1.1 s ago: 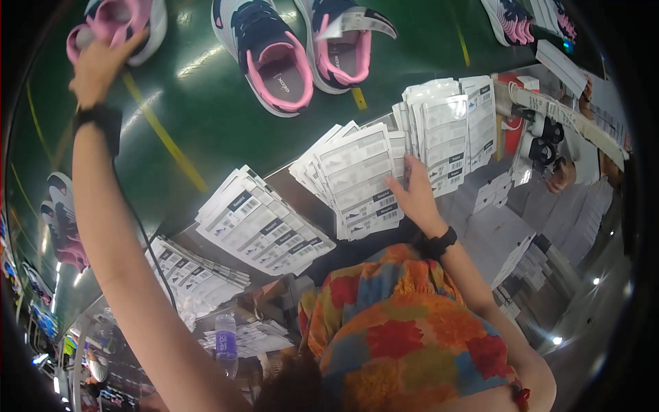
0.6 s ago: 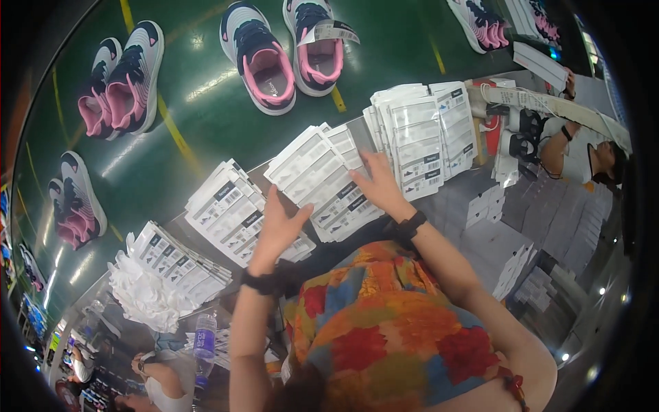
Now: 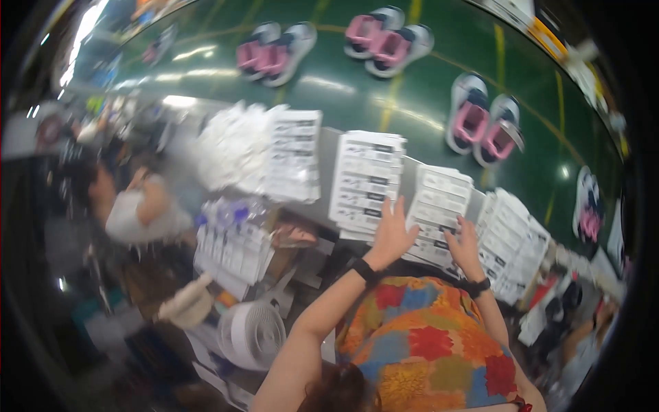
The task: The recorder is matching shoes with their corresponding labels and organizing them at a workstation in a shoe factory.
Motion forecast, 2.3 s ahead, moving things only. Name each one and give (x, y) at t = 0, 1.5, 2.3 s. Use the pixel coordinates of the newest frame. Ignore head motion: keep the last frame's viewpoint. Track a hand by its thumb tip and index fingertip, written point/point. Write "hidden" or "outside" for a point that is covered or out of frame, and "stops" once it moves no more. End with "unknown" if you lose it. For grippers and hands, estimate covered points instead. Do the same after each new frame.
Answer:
left hand: (415, 227)/(397, 197) (333, 347)/(320, 340) (367, 321)/(358, 333)
right hand: (447, 234)/(458, 217) (363, 280)/(360, 266) (361, 275)/(351, 264)

